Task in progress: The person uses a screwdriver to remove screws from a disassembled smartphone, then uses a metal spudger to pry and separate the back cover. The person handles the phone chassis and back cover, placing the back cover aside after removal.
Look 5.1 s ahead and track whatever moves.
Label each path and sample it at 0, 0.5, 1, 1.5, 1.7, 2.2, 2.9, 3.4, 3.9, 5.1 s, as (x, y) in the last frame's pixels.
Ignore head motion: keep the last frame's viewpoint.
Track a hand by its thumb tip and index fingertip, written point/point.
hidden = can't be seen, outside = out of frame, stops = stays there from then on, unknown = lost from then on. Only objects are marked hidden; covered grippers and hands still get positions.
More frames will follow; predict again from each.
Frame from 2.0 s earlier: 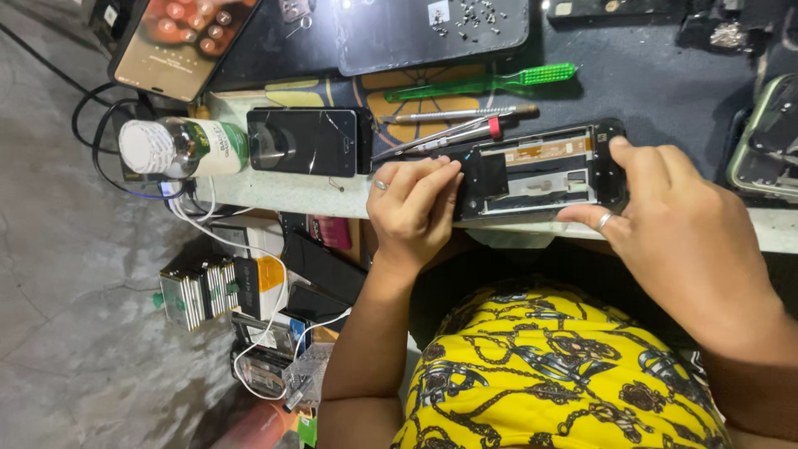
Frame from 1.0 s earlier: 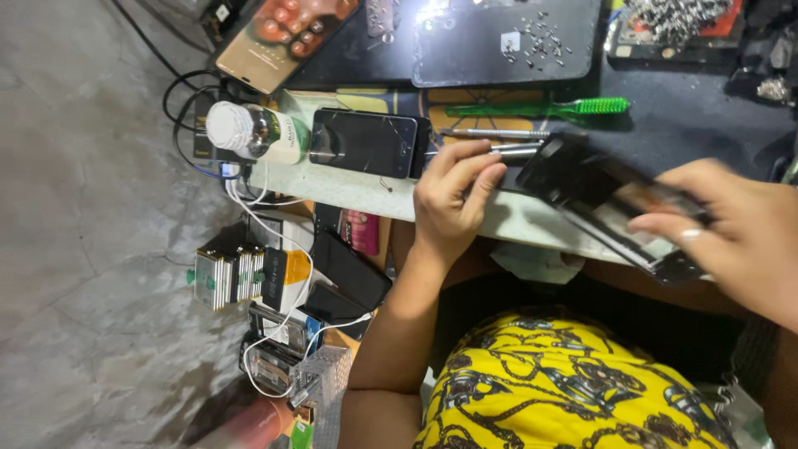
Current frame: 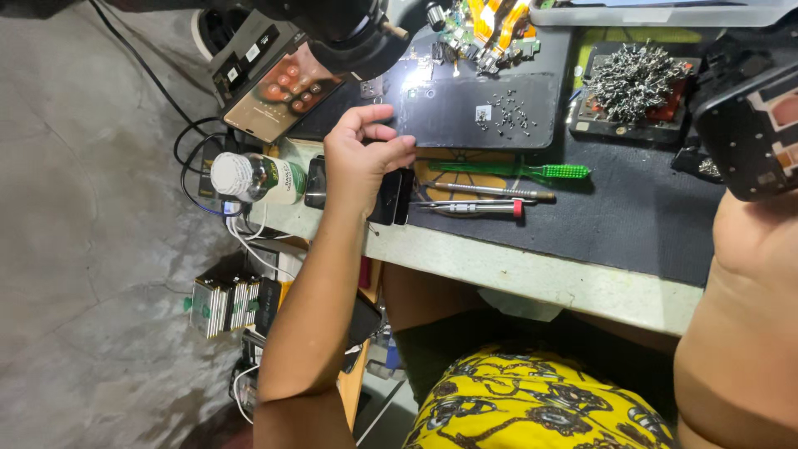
black open phone chassis: (761, 131) (755, 136) (759, 107) (770, 104) (775, 93) (733, 88) (706, 80) (598, 104) (586, 107) (572, 130)
dark phone back cover: (478, 112) (476, 116) (502, 92) (534, 65) (567, 66) (580, 74) (584, 92) (483, 197) (495, 169) (449, 145)
left hand: (409, 141)/(391, 111) (405, 140)/(395, 118) (431, 124)/(412, 101) (465, 131)/(440, 99) (493, 140)/(483, 121) (502, 156)/(488, 141) (478, 174)/(471, 167) (402, 164)/(393, 140) (487, 225)/(463, 187) (468, 233)/(442, 188)
right hand: (770, 142)/(748, 114) (762, 139)/(749, 112) (760, 132)/(760, 101) (779, 112)/(792, 79) (792, 109)/outside (685, 129)/outside (669, 121)/(715, 77) (558, 182)/(593, 105) (534, 183)/(576, 107) (677, 111)/(558, 98)

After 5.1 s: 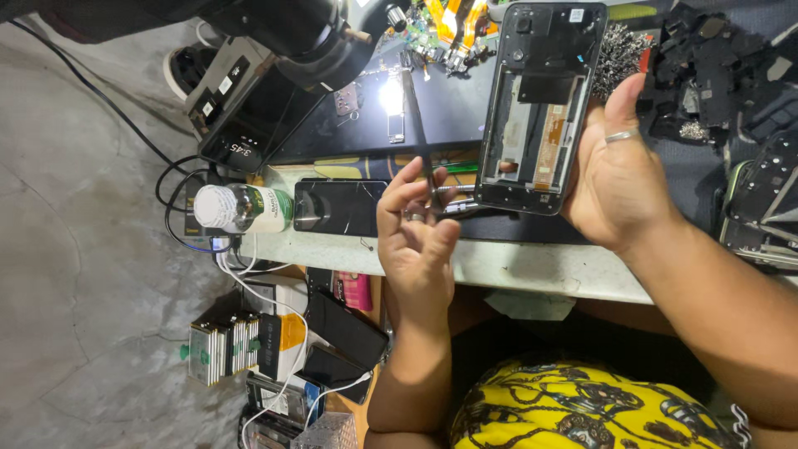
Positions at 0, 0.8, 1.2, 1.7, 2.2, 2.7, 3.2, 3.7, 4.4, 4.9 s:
black open phone chassis: (541, 109) (579, 103) (574, 107) (547, 180) (540, 191) (552, 190) (553, 165) (523, 112) (519, 76) (542, 61)
dark phone back cover: (420, 140) (576, 100) (571, 104) (547, 180) (540, 191) (552, 190) (553, 165) (523, 112) (519, 76) (542, 61)
left hand: (451, 226)/(419, 184) (568, 180)/(556, 145) (571, 181)/(560, 147) (503, 141)/(493, 97) (497, 146)/(491, 113) (513, 140)/(507, 116) (509, 152)/(486, 96) (493, 150)/(486, 115) (493, 134)/(496, 117) (511, 147)/(486, 91)
right hand: (640, 73)/(524, 80) (683, 43)/(642, 19) (672, 45)/(643, 20) (590, 88)/(558, 87) (571, 111)/(554, 100) (573, 102)/(562, 101) (582, 89)/(569, 71) (574, 118)/(550, 109) (569, 108)/(548, 109) (573, 114)/(560, 97)

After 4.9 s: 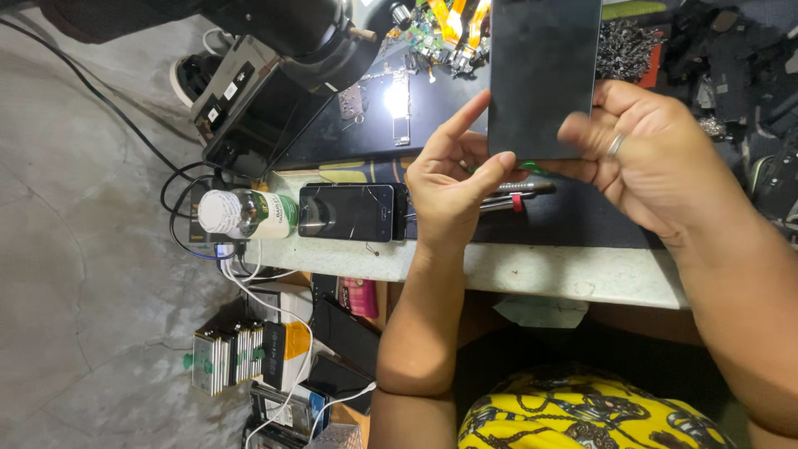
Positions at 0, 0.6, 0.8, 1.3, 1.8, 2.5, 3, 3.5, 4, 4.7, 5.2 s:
black open phone chassis: (542, 65) (538, 44) (528, 65) (526, 67) (526, 78) (490, 143) (504, 167) (524, 166) (548, 213) (546, 238) (524, 168)
dark phone back cover: (542, 65) (538, 44) (528, 65) (526, 67) (526, 78) (490, 143) (504, 167) (524, 166) (548, 213) (546, 238) (524, 168)
left hand: (513, 152)/(486, 96) (517, 155)/(493, 113) (498, 147)/(490, 118) (490, 138)/(488, 129) (508, 148)/(504, 135) (461, 137)/(408, 75) (432, 134)/(420, 114) (438, 138)/(425, 108) (484, 161)/(483, 129) (514, 167)/(514, 140) (451, 129)/(443, 105)
right hand: (575, 118)/(561, 101) (536, 157)/(554, 103) (542, 143)/(542, 102) (553, 138)/(536, 111) (540, 172)/(536, 112) (540, 175)/(517, 162) (523, 155)/(531, 174) (558, 140)/(548, 168) (570, 121)/(534, 151) (576, 117)/(559, 154) (540, 147)/(521, 150)

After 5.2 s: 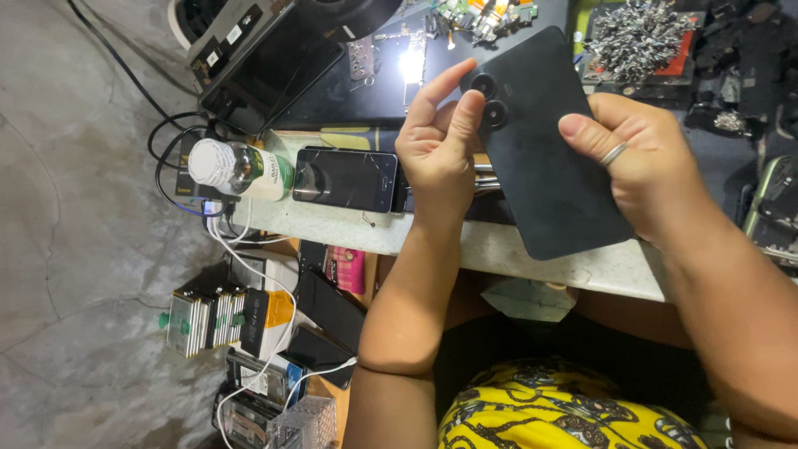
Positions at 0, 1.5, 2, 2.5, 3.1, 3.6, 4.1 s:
phone chassis with folded silver film: (782, 210) (782, 210) (725, 251) (640, 314) (502, 260) (515, 266) (521, 273)
left hand: (477, 96)/(471, 70) (493, 96)/(503, 95) (496, 96)/(503, 94) (462, 156)/(457, 150) (431, 194)/(433, 186) unknown
right hand: (569, 122)/(547, 125) outside unknown

